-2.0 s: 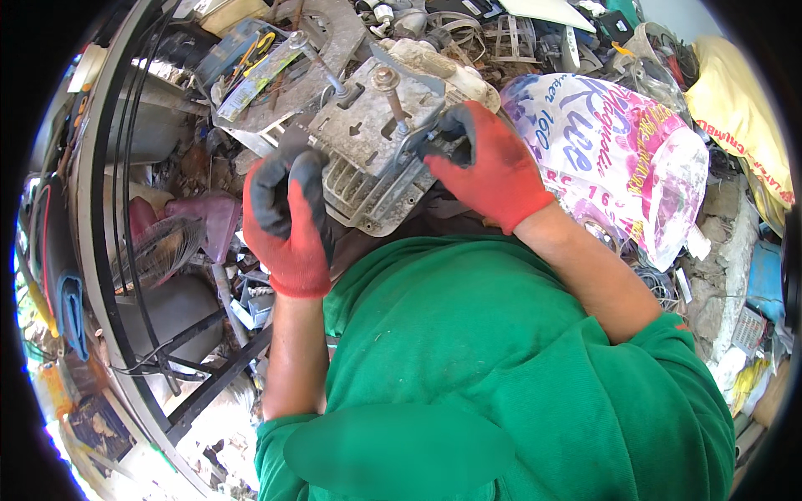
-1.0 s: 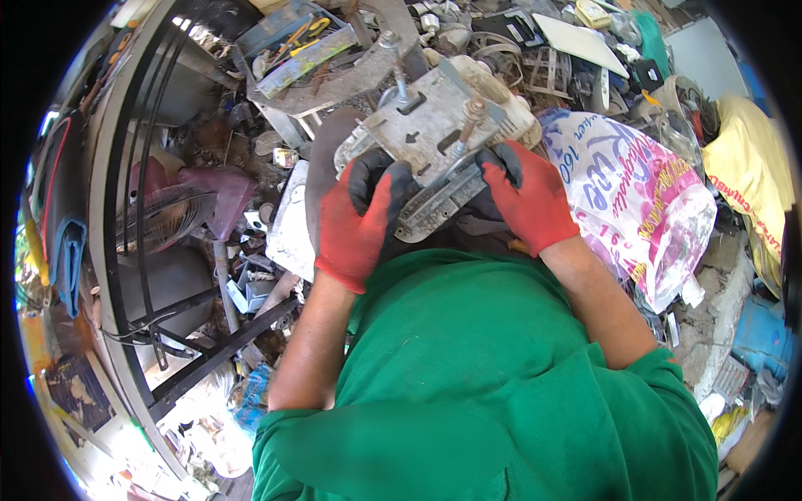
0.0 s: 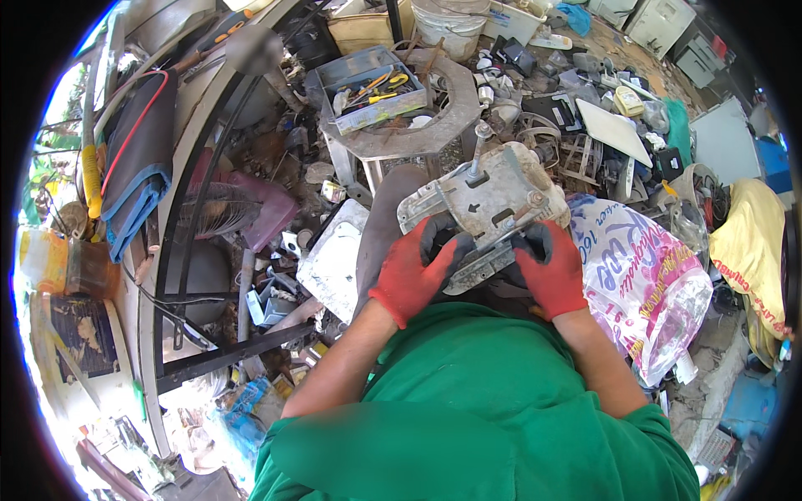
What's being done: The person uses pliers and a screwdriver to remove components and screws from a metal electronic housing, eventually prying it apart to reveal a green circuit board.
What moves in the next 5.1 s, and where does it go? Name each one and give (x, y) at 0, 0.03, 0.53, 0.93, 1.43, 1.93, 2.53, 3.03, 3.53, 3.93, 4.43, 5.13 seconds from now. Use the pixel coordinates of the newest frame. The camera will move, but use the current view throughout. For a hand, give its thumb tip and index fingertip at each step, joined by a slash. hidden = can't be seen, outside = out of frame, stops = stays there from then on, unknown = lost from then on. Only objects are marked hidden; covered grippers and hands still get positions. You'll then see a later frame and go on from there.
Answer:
metal electronic housing with bracket and green circuit board: (482, 213) (485, 214) (490, 212) (489, 212) (488, 211) (495, 212) (500, 212) (500, 212) (499, 214) (493, 217) stops
pliers with orange handles: (533, 309) (533, 309) hidden hidden hidden hidden hidden hidden hidden (536, 301) (545, 293) (548, 292)
left hand: (454, 243)/(453, 227) (453, 244)/(453, 227) (454, 247)/(450, 229) (452, 246)/(447, 228) (448, 247)/(448, 226) (439, 245)/(441, 227) (463, 330)/(466, 280) (403, 217)/(403, 204) (444, 225)/(420, 146) (471, 265)/(437, 169) (469, 277)/(401, 194) (470, 248)/(426, 164)
right hand: (520, 251)/(535, 228) (520, 250)/(537, 226) (517, 247)/(533, 228) (522, 247)/(538, 227) (522, 248)/(537, 230) (512, 252)/(529, 231) (501, 299)/(490, 288) (515, 302)/(495, 286) (543, 281)/(560, 243) (548, 330)/(550, 285) (554, 321)/(557, 278) (564, 321)/(553, 302)

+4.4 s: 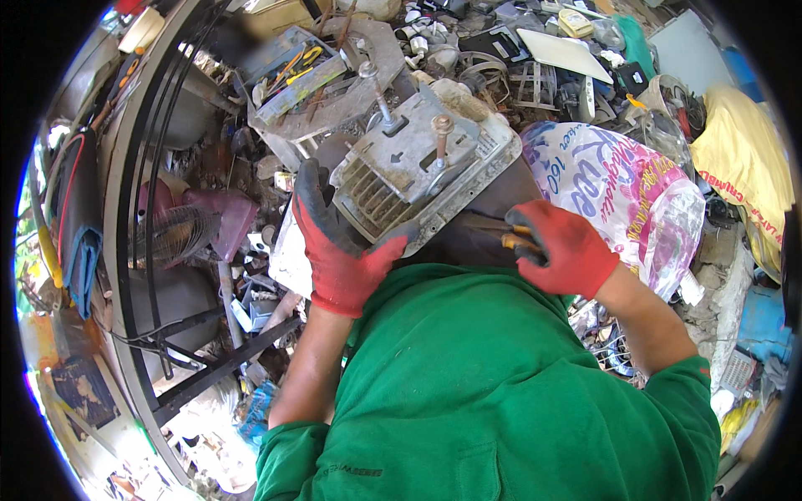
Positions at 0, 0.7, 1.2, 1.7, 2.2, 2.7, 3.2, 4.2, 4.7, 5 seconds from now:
metal electronic housing with bracket and green circuit board: (424, 169) (425, 163) (425, 149) (427, 151) (447, 134) (452, 140) (416, 166) stops
pliers with orange handles: (508, 234) (509, 233) (551, 219) (579, 221) (525, 222) (559, 240) (573, 226) (512, 196) (497, 186) (519, 171)
left hand: (411, 235)/(310, 167) (406, 203)/(337, 128) (409, 184)/(341, 111) (381, 145)/(336, 114) (404, 145)/(378, 121) (414, 124)/(403, 95) (386, 195)/(403, 179) (395, 199)/(345, 157) (416, 201)/(356, 148) (421, 201)/(361, 147)
right hand: (526, 263)/(518, 215) (534, 262)/(520, 242) (560, 285)/(529, 208) (623, 285)/(558, 231) (547, 257)/(515, 226) (584, 261)/(535, 239) (563, 265)/(560, 219) (492, 230)/(495, 201) (489, 226)/(499, 184) (493, 216)/(508, 185)

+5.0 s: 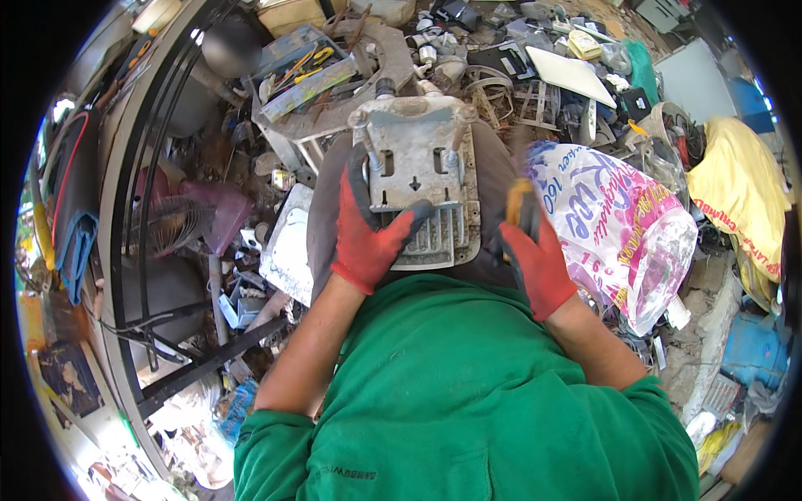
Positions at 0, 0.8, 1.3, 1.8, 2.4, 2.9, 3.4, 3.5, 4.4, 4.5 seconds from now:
pliers with orange handles: (519, 190) (524, 189) (511, 178) (486, 162) (525, 180) (508, 224) (490, 193) (490, 205) (530, 248) (514, 249)
left hand: (420, 213)/(365, 154) (420, 216)/(361, 154) (394, 218)/(369, 126) (381, 144)/(387, 134) (371, 116)/(376, 111) (388, 115)/(373, 87) (375, 94)/(383, 102) (378, 96)/(385, 102) (392, 227)/(377, 180) (441, 245)/(445, 201)
right hand: (490, 233)/(506, 202) (496, 239)/(512, 199) (506, 227)/(510, 176) (477, 208)/(485, 157) (521, 228)/(518, 186) (538, 269)/(534, 212) (528, 220)/(517, 173) (530, 245)/(512, 195) (546, 265)/(533, 255) (531, 270)/(522, 264)

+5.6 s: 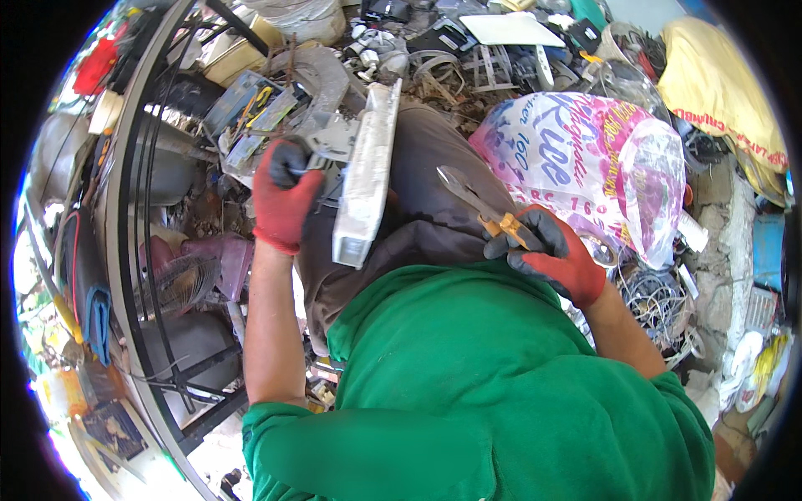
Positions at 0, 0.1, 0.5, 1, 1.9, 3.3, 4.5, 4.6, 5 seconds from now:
metal electronic housing with bracket and green circuit board: (361, 169) (345, 167) (317, 166) (335, 169) (341, 167) (340, 169) (369, 168) (369, 169) (335, 167)
pliers with orange handles: (491, 215) (497, 212) (498, 202) (493, 207) (450, 232) (445, 233) (451, 243) stops
left hand: (317, 172)/(300, 166) (296, 172)/(281, 174) (250, 187)/(239, 188) (268, 174)/(261, 171) (275, 174)/(273, 167) (271, 168)/(276, 155) (312, 165)/(306, 145) (322, 164)/(310, 142) (269, 165)/(272, 140)
right hand: (522, 260)/(510, 236) (521, 253)/(510, 231) (526, 246)/(511, 216) (525, 255)/(512, 225) (486, 263)/(484, 235) (483, 266)/(479, 236) (507, 249)/(500, 217) (505, 247)/(499, 214) (498, 247)/(491, 205)

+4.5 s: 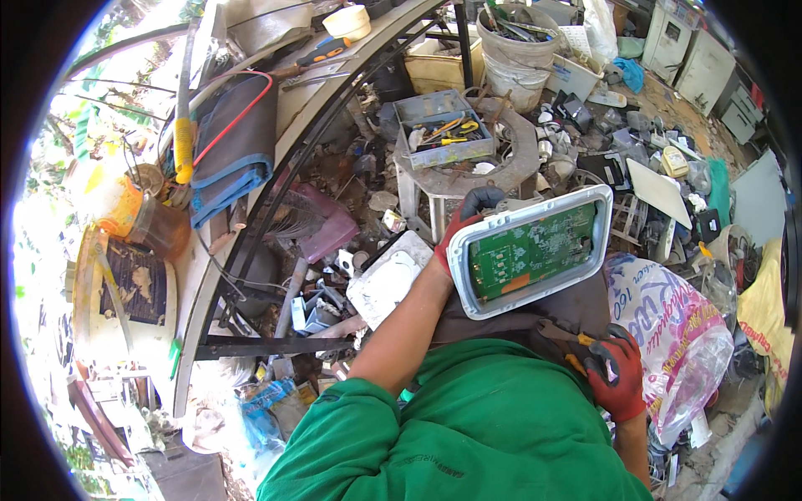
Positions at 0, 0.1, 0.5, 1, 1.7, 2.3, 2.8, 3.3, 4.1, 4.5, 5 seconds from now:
metal electronic housing with bracket and green circuit board: (531, 252) (531, 253) (513, 234) (507, 242) (510, 253) (505, 231) (508, 233) (508, 245) (524, 246) stops
pliers with orange handles: (571, 347) (576, 345) (576, 349) (579, 350) (576, 331) stops
yellow and black screwdriver: (462, 128) (462, 128) (462, 128) (462, 128) (462, 128) (464, 129) (487, 101) (572, 119) (580, 288) (593, 280) (600, 276)
left hand: (494, 219)/(496, 198) (502, 224)/(500, 199) (469, 194)/(480, 176) (473, 212)/(479, 186) (403, 225)/(423, 218) (419, 242)/(446, 234) (421, 237)/(444, 227) (428, 245)/(414, 210) (562, 225)/(553, 183) stops
right hand: (591, 371)/(600, 346) (590, 369)/(601, 344) (588, 366)/(602, 335) (593, 368)/(603, 340) (547, 128)/(539, 112) (482, 136)/(468, 123) (498, 95)/(491, 99) (610, 123)/(583, 117) (603, 330)/(582, 301) (619, 322)/(596, 297) (631, 314)/(603, 295)

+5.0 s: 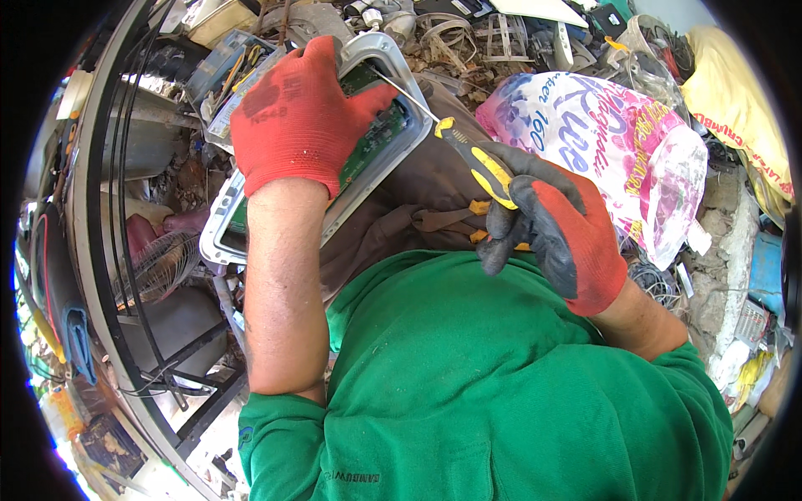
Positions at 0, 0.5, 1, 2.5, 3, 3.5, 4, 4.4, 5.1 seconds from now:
yellow and black screwdriver: (451, 135) (451, 112) (455, 95) (442, 76) (459, 77) (451, 78) (446, 85) (444, 94) (460, 94)
left hand: (378, 89)/(323, 63) (392, 91)/(322, 46) (395, 81)/(331, 42) (395, 70)/(342, 50) (392, 78)/(378, 29) (397, 66)/(381, 60) (399, 65)/(377, 65) (359, 76)/(364, 24) (339, 84)/(329, 25)
right hand: (534, 170)/(481, 154) (523, 155)/(485, 121) (491, 140)/(479, 80) (481, 116)/(449, 81) (492, 108)/(476, 62) (534, 100)/(522, 73) (520, 124)/(501, 58) (508, 143)/(484, 98) (508, 129)/(487, 77)

